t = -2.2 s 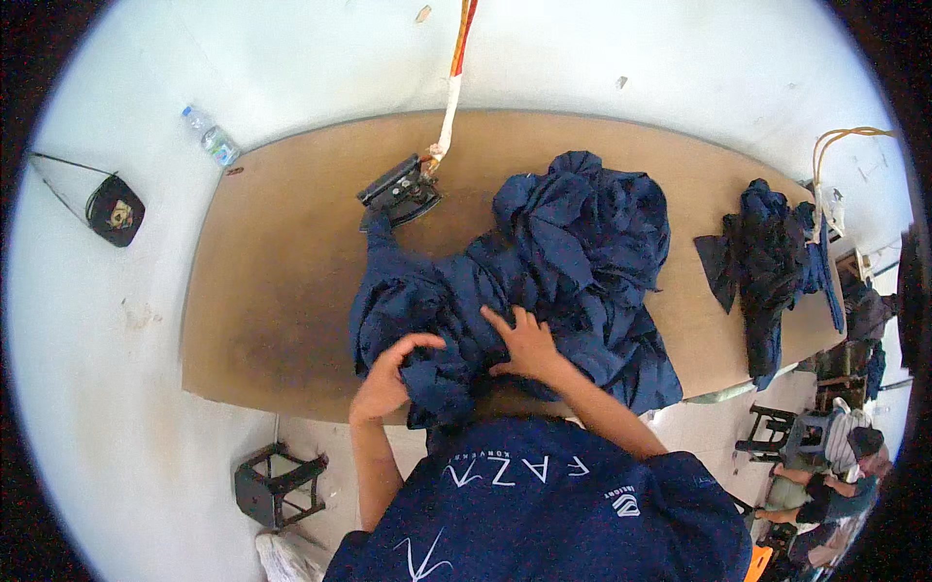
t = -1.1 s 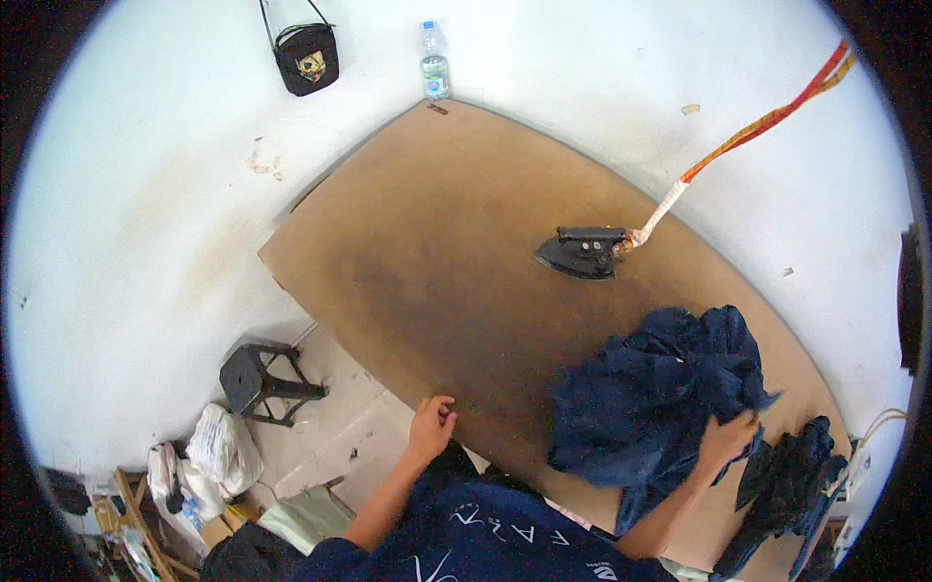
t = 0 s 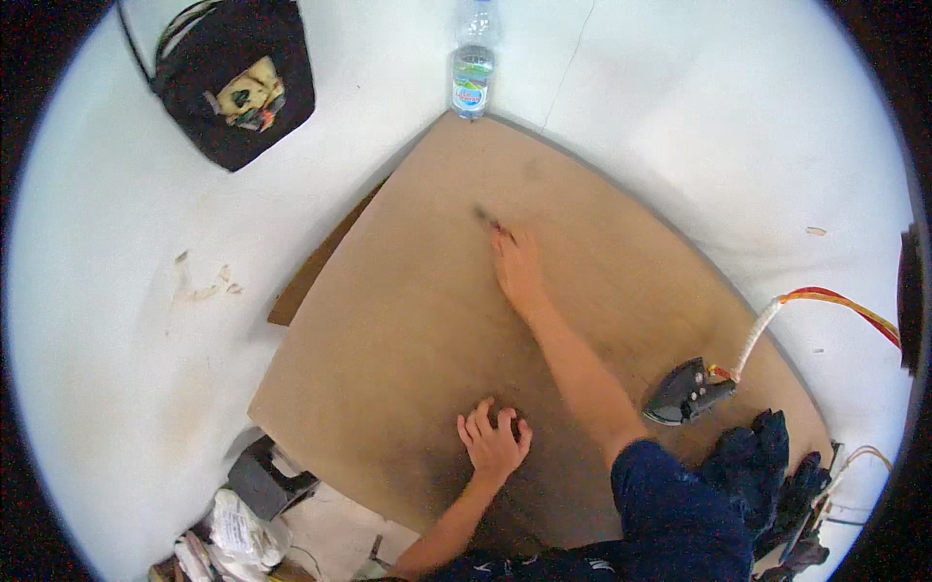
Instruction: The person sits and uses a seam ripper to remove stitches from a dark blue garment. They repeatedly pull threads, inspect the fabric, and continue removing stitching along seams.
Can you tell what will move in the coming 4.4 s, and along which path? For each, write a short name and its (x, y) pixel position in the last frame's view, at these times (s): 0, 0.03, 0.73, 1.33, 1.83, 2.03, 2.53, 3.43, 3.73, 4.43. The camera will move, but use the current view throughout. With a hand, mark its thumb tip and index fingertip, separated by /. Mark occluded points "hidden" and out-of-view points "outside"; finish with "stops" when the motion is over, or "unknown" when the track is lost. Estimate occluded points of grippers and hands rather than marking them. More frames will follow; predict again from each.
red-handled thread snips: (489, 221) (503, 248) (583, 495) (644, 460) (620, 464) (608, 475) (555, 537) outside outside outside
black plastic stool: (271, 477) (271, 477) (271, 477) (273, 468) (327, 499) (390, 524) (488, 552) (488, 535) (494, 544) (508, 553)
left hand: (526, 422)/(514, 416) (526, 419)/(514, 413) (483, 544)/(467, 534) (306, 477)/(278, 467) (362, 506)/(344, 496) (424, 527)/(407, 515) (492, 533)/(482, 516) (486, 549)/(482, 532) (485, 552)/(483, 534) (516, 540)/(517, 528)
right hand: (505, 235)/(507, 219) (514, 264)/(516, 251) (593, 474)/(604, 465) (645, 451)/(664, 438) (627, 450)/(642, 436) (612, 457)/(629, 444) (548, 500)/(561, 492) (574, 548)/(589, 543) (594, 548)/(603, 550) (612, 555)/(616, 554)

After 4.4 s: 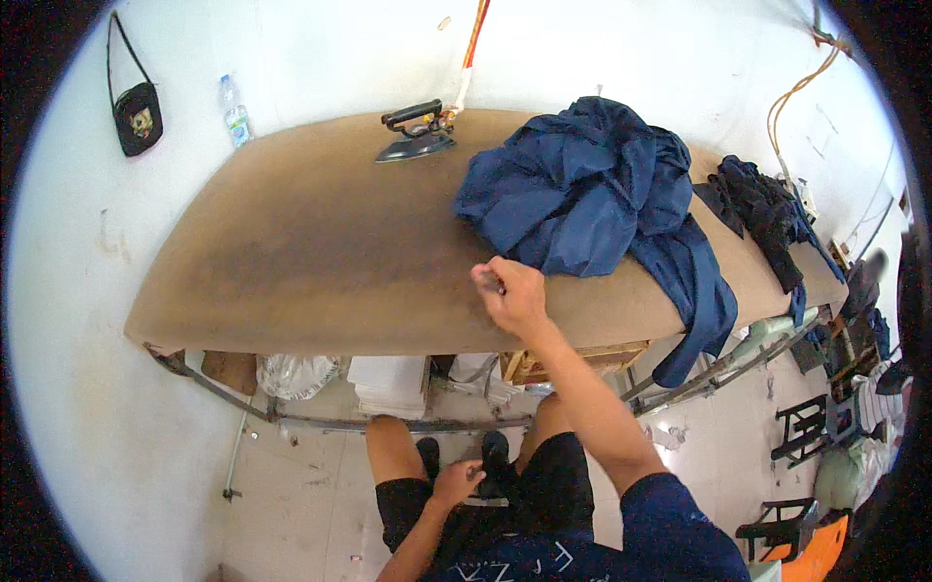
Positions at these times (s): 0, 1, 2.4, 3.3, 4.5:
dark blue long-sleeved shirt: hidden (453, 285) (451, 362) (497, 529) (465, 508)
red-handled thread snips: (492, 282) hidden hidden hidden (500, 481)
left hand: (486, 476)/(479, 464) (405, 377)/(441, 358) (512, 227)/(491, 214) (181, 530)/(200, 507) (459, 545)/(459, 519)
right hand: (479, 273)/(491, 274) (500, 418)/(500, 402) (603, 383)/(604, 370) (825, 424)/(827, 431) (467, 502)/(461, 483)

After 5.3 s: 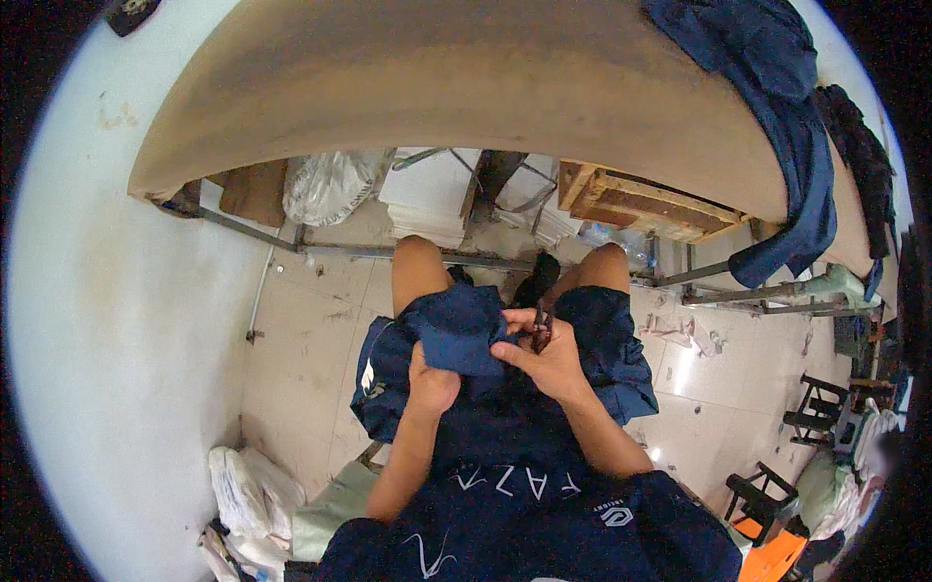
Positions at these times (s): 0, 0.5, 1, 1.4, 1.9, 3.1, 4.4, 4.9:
dark blue long-sleeved shirt: (495, 371) (501, 364) (478, 343) (485, 361) (489, 350) (483, 357) (480, 349) (495, 344)
red-handled thread snips: (542, 329) (575, 339) (599, 347) (671, 362) hidden (665, 364) (491, 383) (526, 332)
left hand: (444, 346)/(449, 317) (405, 342)/(389, 313) (359, 312)/(337, 292) (356, 419)/(345, 408) (378, 325)/(377, 309) (316, 421)/(306, 407) (390, 348)/(385, 320) (422, 418)/(409, 366)
right hand: (498, 353)/(504, 312) (561, 378)/(577, 325) (586, 362)/(599, 335) (635, 384)/(654, 365) (701, 332)/(705, 327) (657, 351)/(650, 346) (493, 425)/(474, 428) (543, 304)/(528, 307)

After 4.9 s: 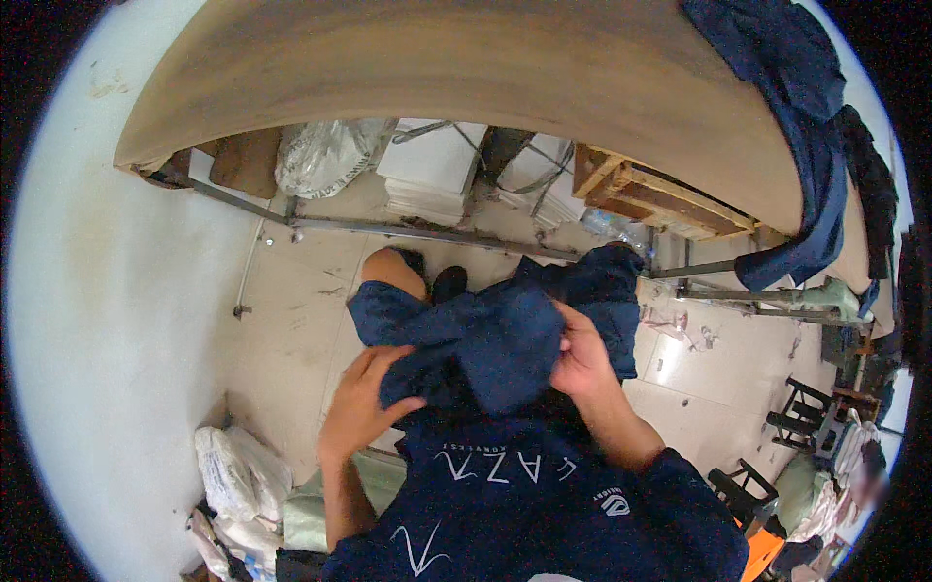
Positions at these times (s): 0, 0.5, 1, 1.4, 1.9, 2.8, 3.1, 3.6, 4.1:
dark blue long-sleeved shirt: (502, 335) (507, 332) (514, 313) (499, 316) (502, 333) (496, 347) (490, 351) (487, 363) (490, 359)
red-handled thread snips: (537, 324) (557, 286) (577, 270) (568, 276) (599, 308) (546, 279) (540, 299) (500, 310) (534, 312)
left hand: (422, 409)/(409, 355) (476, 322)/(476, 297) (438, 287)/(420, 216) (496, 315)/(457, 266) (475, 285)/(473, 286) (476, 319)/(471, 303) (458, 303)/(462, 301) (468, 313)/(469, 306) (478, 323)/(470, 309)
right hand: (554, 294)/(539, 298) (542, 284)/(528, 276) (528, 277)/(526, 261) (538, 271)/(528, 265) (559, 313)/(585, 269) (516, 294)/(526, 258) (515, 313)/(528, 266) (499, 323)/(503, 297) (505, 321)/(517, 265)

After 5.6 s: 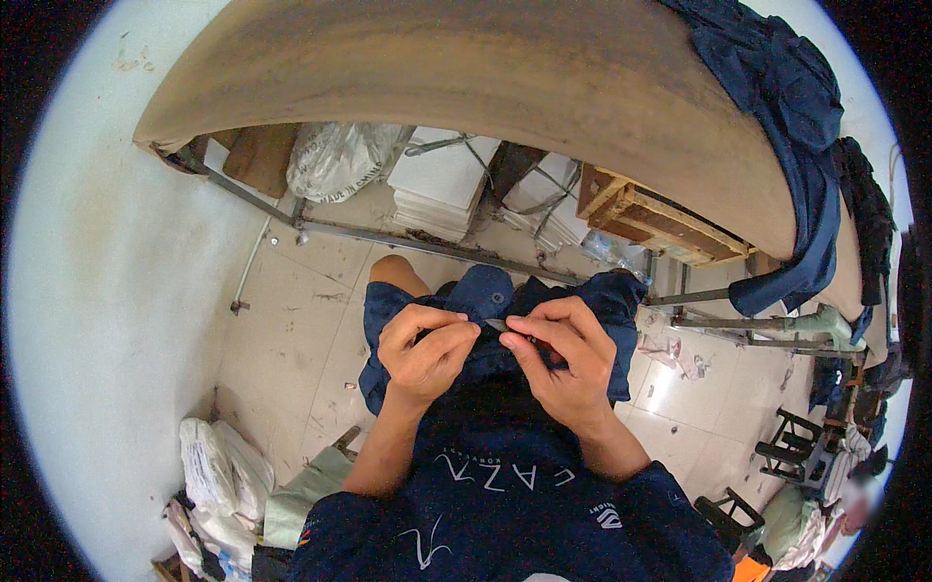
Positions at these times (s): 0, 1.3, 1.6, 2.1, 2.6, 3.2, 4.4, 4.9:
dark blue long-sleeved shirt: (495, 349) (501, 346) (503, 339) (503, 337) (501, 336) (509, 332) (493, 328) (492, 314)
red-handled thread snips: (518, 333) (554, 332) (546, 329) (542, 323) (543, 323) (558, 273) (550, 274) (535, 288)
left hand: (475, 323)/(471, 326) (465, 338)/(468, 340) (466, 331)/(472, 336) (471, 330)/(476, 334) (473, 331)/(475, 336) (477, 348)/(477, 356) (423, 271)/(453, 271) (423, 275)/(452, 261)
right hand: (506, 339)/(517, 321) (536, 336)/(550, 313) (532, 336)/(544, 314) (529, 331)/(540, 310) (529, 325)/(540, 306) (534, 280)/(534, 261) (538, 299)/(518, 263) (486, 313)/(498, 284)

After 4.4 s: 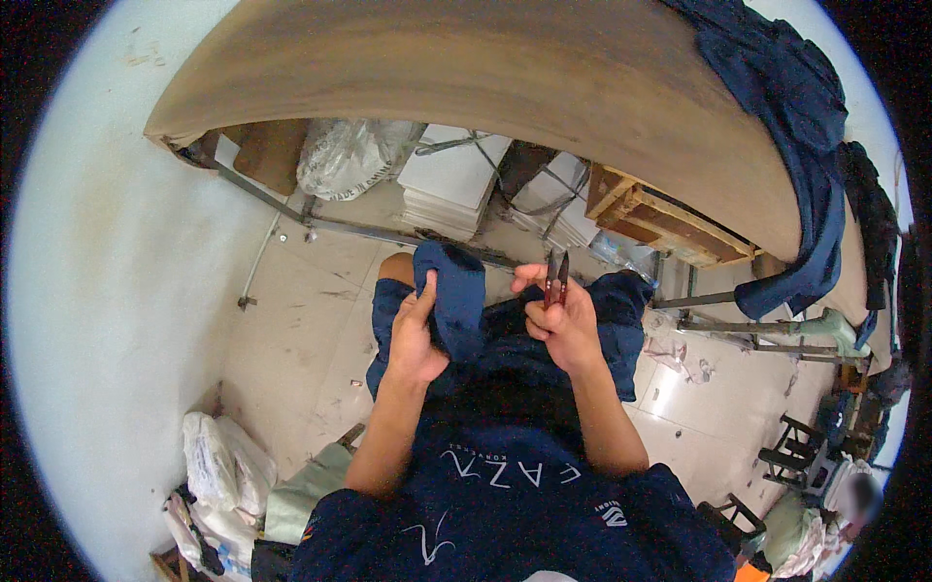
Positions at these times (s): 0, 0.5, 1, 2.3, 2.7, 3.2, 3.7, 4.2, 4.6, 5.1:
dark blue long-sleeved shirt: (498, 335) (497, 321) (498, 331) (499, 333) (491, 330) (503, 313) (508, 314) (507, 314) (501, 315) (494, 326)
red-handled thread snips: (555, 284) (540, 296) (553, 331) (570, 308) (550, 336) (516, 380) (534, 355) (529, 353) (518, 344) (525, 323)
left hand: (430, 277)/(460, 277) (430, 281)/(459, 267) (438, 302)/(420, 310) (421, 321)/(419, 302) (407, 296)/(398, 285) (477, 329)/(472, 313) (490, 344)/(488, 326) (488, 334)/(495, 323) (481, 324)/(485, 313) (436, 306)/(422, 307)
right hand: (543, 309)/(524, 271) (491, 320)/(504, 291) (527, 315)/(528, 308) (522, 305)/(530, 300) (525, 327)/(524, 313) (500, 353)/(484, 343) (506, 339)/(504, 317) (502, 341)/(515, 336) (500, 335)/(500, 315) (512, 321)/(520, 297)

